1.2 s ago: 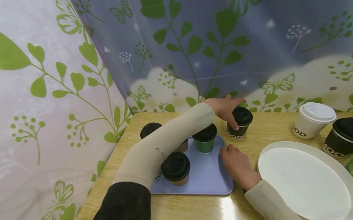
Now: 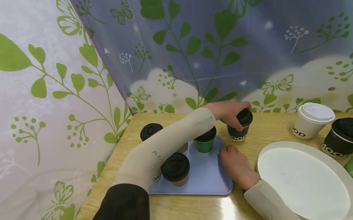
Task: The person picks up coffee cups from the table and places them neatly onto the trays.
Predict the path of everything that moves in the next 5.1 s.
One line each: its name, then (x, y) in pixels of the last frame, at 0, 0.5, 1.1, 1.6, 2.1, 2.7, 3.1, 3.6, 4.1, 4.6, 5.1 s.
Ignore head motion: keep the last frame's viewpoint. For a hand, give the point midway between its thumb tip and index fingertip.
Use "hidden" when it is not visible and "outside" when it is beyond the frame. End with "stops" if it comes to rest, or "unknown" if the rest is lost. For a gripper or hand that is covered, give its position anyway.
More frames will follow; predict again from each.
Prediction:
black paper coffee cup with black lid: (239, 125) (236, 124) (227, 134) (219, 142) (211, 155) (208, 165) stops
left hand: (243, 120) (239, 119) (230, 127) (220, 136) (213, 148) (211, 159) (210, 162) (210, 162) (210, 162) (211, 162) (216, 159)
right hand: (223, 154) (223, 153) (221, 151) (221, 150) (221, 154) (220, 152) (221, 154) (222, 154) (221, 154) (223, 154) (243, 157)

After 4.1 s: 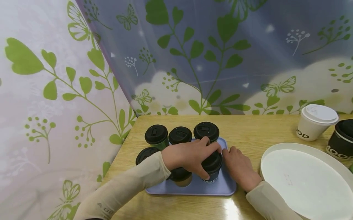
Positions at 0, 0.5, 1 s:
right hand: (224, 155) (226, 155) (246, 158)

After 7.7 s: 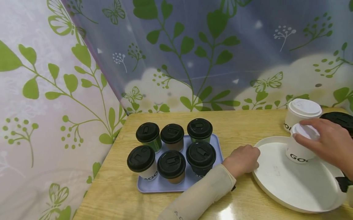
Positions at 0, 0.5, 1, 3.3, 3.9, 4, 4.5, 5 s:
white paper coffee cup with white lid: (301, 115) (301, 115) (301, 115) (292, 109) (284, 104) (284, 104) (280, 111) (275, 120)
right hand: (292, 129) (292, 129) (293, 122) (286, 98) (280, 95) (279, 96) (273, 101) (266, 111)

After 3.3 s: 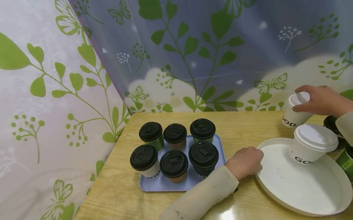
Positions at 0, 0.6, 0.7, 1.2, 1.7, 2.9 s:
white paper coffee cup with white lid: (297, 111) (289, 106) (288, 106) (284, 112) (279, 121) (278, 145)
right hand: (290, 100) (284, 96) (284, 97) (277, 102) (270, 112) (266, 135)

